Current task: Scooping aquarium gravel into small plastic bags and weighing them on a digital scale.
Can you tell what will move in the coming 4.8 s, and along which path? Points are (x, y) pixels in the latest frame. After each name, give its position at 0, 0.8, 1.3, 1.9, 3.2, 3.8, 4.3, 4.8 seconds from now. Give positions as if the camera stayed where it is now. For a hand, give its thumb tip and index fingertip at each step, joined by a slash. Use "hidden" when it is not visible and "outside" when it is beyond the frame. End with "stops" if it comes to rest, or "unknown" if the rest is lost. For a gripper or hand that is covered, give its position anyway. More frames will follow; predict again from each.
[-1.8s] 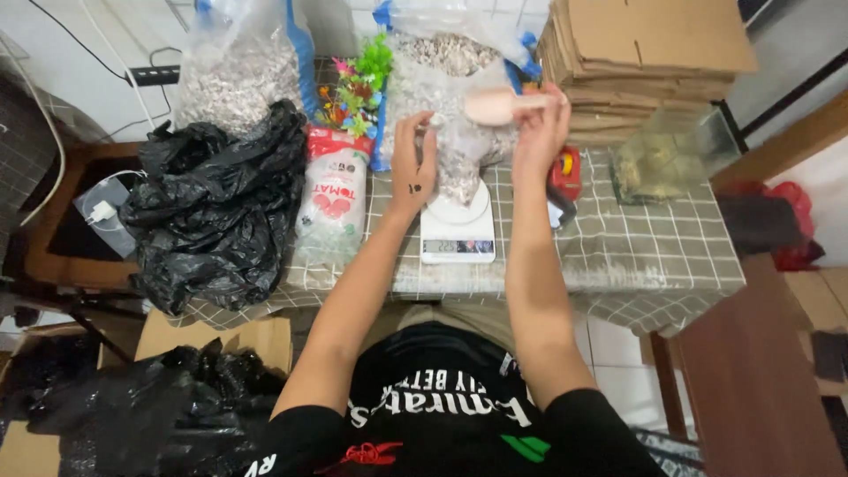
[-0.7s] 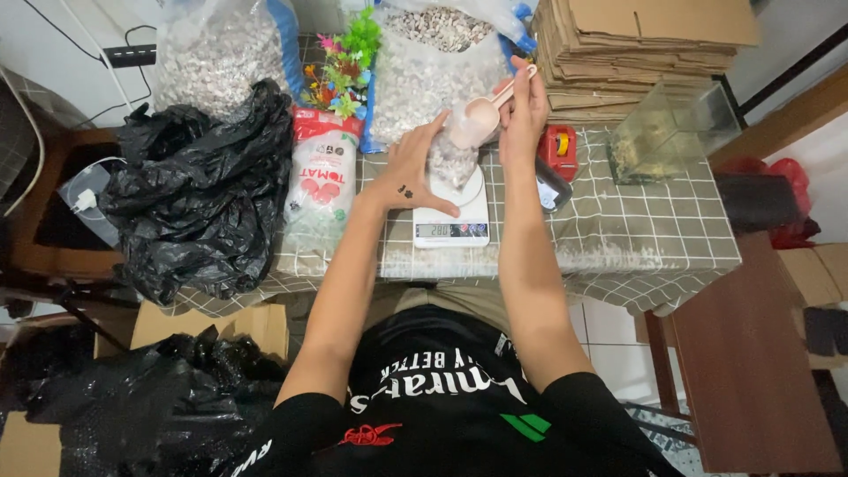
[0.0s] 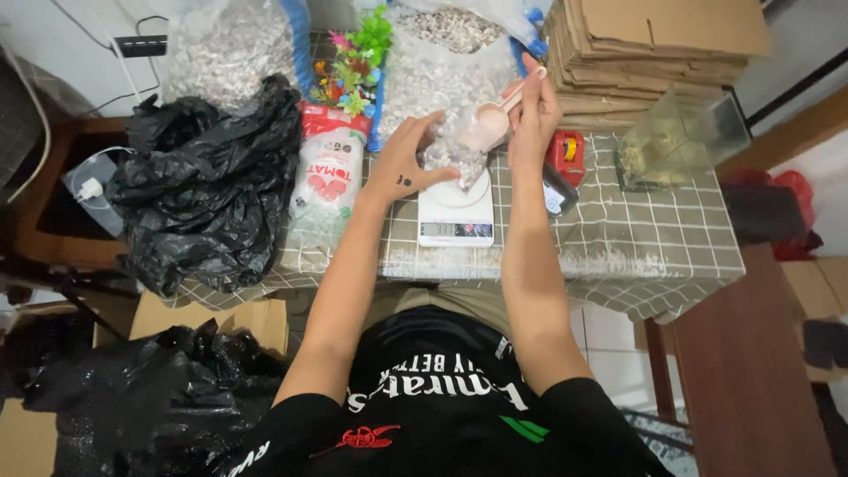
pink plastic scoop: (493, 121) (478, 125) (490, 115) (492, 39) (491, 121) (480, 132) (468, 132) (486, 117)
left hand: (461, 174)/(446, 112) (472, 176)/(456, 111) (459, 121)/(469, 114) (439, 123)/(449, 108) (477, 169)/(464, 117) (481, 181)/(459, 121) (483, 175)/(469, 101) (479, 170)/(466, 103)
right hand: (532, 75)/(520, 57) (505, 84)/(498, 95) (531, 78)/(517, 89) (535, 36)/(533, 28) (531, 76)/(525, 59) (504, 80)/(489, 76) (491, 81)/(482, 83) (524, 71)/(510, 72)

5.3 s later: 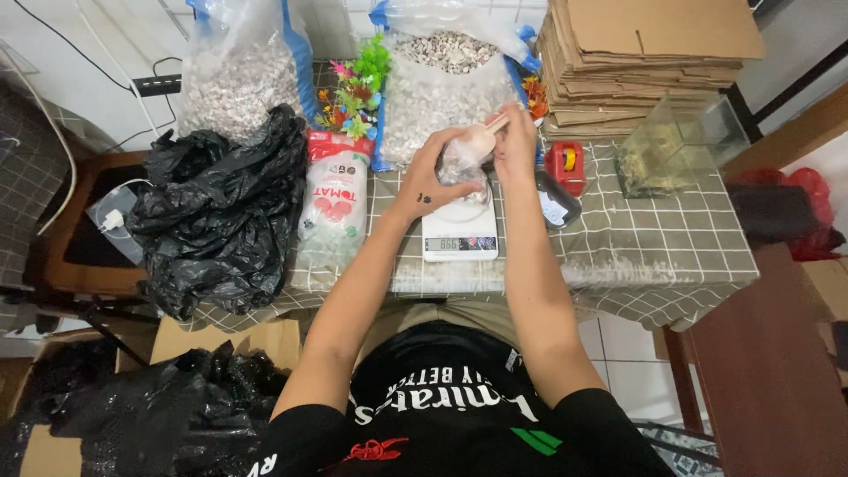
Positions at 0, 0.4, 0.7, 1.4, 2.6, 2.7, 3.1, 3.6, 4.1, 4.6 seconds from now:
pink plastic scoop: (478, 139) (504, 115) (482, 45) (508, 120) (486, 147) (489, 144) (496, 134) (507, 94) (501, 73) (519, 121)
left hand: (483, 187)/(464, 126) (446, 140)/(450, 133) (442, 138)/(446, 124) (443, 143)/(444, 125) (483, 194)/(471, 133) (479, 177)/(470, 130) (459, 152)/(462, 142) (446, 147)/(447, 145) (433, 139)/(439, 124) (435, 142)/(438, 125)
right hand: (506, 101)/(502, 108) (558, 96)/(548, 103) (518, 34)/(512, 32) (563, 93)/(548, 87) (516, 102)/(504, 109) (520, 102)/(508, 111) (540, 96)/(526, 109) (565, 85)/(551, 89) (539, 81)/(538, 74) (575, 96)/(560, 86)

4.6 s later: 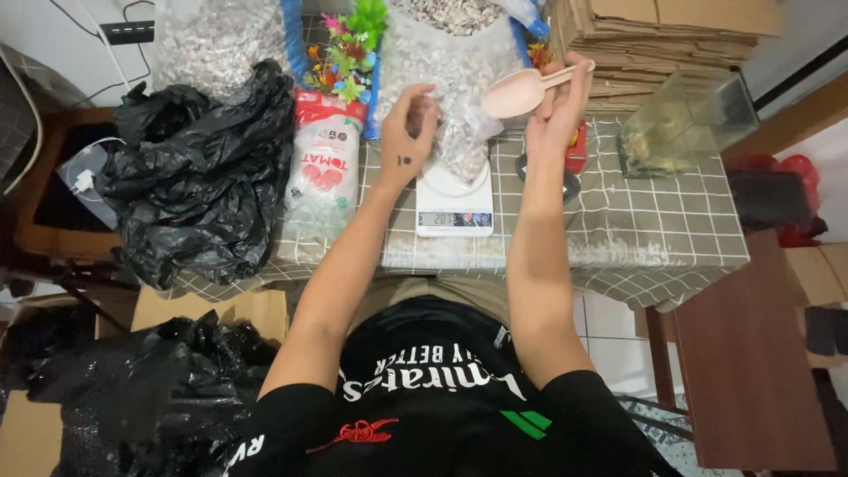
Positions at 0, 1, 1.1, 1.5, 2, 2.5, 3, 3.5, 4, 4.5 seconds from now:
pink plastic scoop: (522, 91) (482, 122) (478, 122) (489, 117) (510, 82) (504, 35) (510, 93) (485, 114) (477, 122) (476, 115)
left hand: (433, 110)/(438, 91) (481, 182)/(465, 109) (483, 182)/(465, 105) (463, 126)/(473, 93) (436, 132)/(443, 120) (417, 105)/(432, 83) (422, 106)/(438, 91) (450, 121)/(463, 89) (457, 127)/(468, 95) (452, 117)/(468, 95)
right hand: (584, 67)/(568, 55) (507, 70)/(492, 79) (502, 70)/(487, 84) (524, 67)/(510, 82) (567, 56)/(549, 67) (533, 42)/(533, 38) (569, 65)/(554, 69) (529, 64)/(513, 62) (502, 68)/(489, 74) (502, 68)/(491, 82)

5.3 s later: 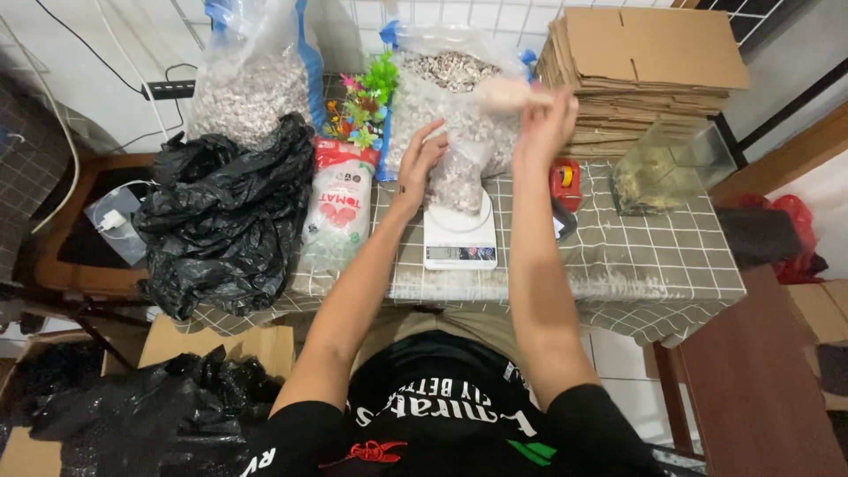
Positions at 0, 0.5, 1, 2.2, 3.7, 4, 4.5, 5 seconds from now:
pink plastic scoop: (511, 95) (506, 102) (504, 129) (482, 152) (513, 151) (507, 152) (482, 168) (496, 150)
left hand: (437, 143)/(441, 121) (417, 138)/(431, 138) (447, 157)/(451, 152) (483, 199)/(473, 140) (438, 156)/(448, 154) (448, 168)/(457, 166) (487, 215)/(477, 157) (449, 166)/(455, 170)
right hand: (556, 87)/(553, 88) (543, 106)/(532, 96) (561, 114)/(546, 115) (515, 115)/(508, 126) (568, 117)/(550, 105) (554, 114)/(540, 93) (503, 117)/(491, 123) (539, 116)/(521, 119)

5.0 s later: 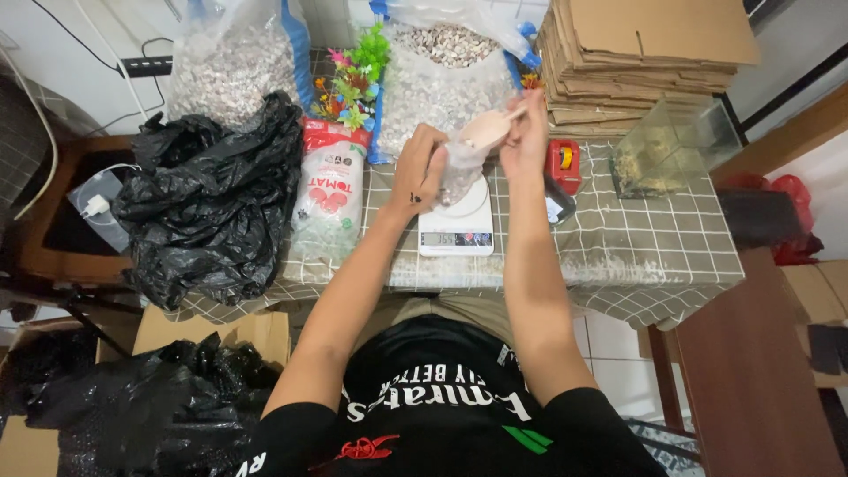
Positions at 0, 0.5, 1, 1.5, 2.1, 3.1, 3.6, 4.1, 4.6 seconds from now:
pink plastic scoop: (492, 127) (497, 54) (501, 90) (508, 124) (481, 140) (498, 67) (506, 68) (513, 110) (490, 134)
left hand: (442, 145)/(448, 149) (432, 139)/(438, 119) (434, 138)/(443, 121) (441, 147)/(454, 127) (456, 174)/(467, 135) (437, 145)/(452, 129) (428, 132)/(437, 129) (437, 147)/(446, 140) (437, 144)/(449, 130)
right hand: (537, 90)/(517, 93) (492, 53)/(500, 38) (556, 93)/(554, 80) (561, 90)/(555, 67) (517, 89)/(503, 89) (553, 77)/(551, 64) (549, 85)/(544, 69) (582, 91)/(569, 75) (533, 89)/(516, 81)

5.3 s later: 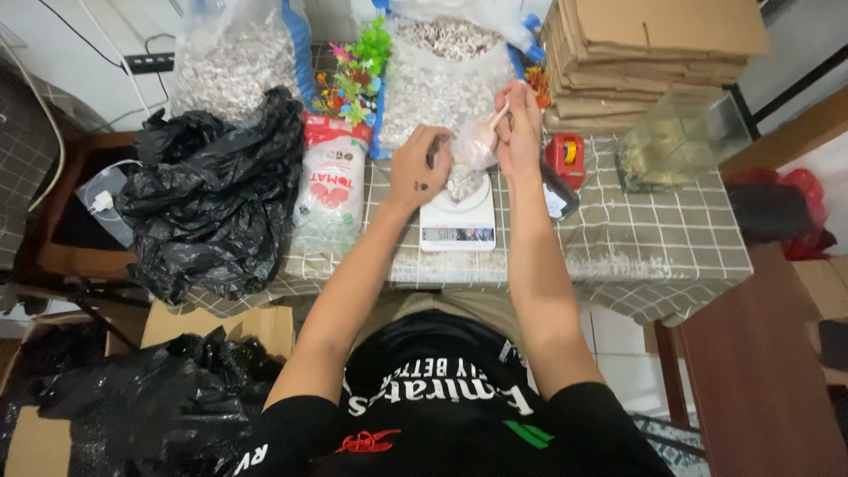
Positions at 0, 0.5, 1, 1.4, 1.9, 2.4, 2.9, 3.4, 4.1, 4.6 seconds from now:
pink plastic scoop: (482, 136) (484, 135) (505, 121) (486, 29) (510, 73) (528, 121) (535, 82) (529, 87) (525, 97) (518, 101)
left hand: (445, 149)/(450, 140) (465, 181)/(463, 121) (443, 167)/(453, 143) (442, 150)/(449, 127) (430, 129)/(444, 121) (433, 138)/(447, 131) (469, 151)/(480, 132) (474, 130)/(477, 121) (420, 123)/(430, 115) (418, 121)/(427, 113)
right hand: (518, 87)/(504, 94) (527, 89)/(505, 93) (563, 87)/(539, 89) (518, 12)/(509, 3) (564, 81)/(554, 65) (595, 83)/(571, 80) (600, 92)/(585, 80) (593, 93)/(576, 81) (587, 96)/(569, 84) (581, 94)/(565, 86)

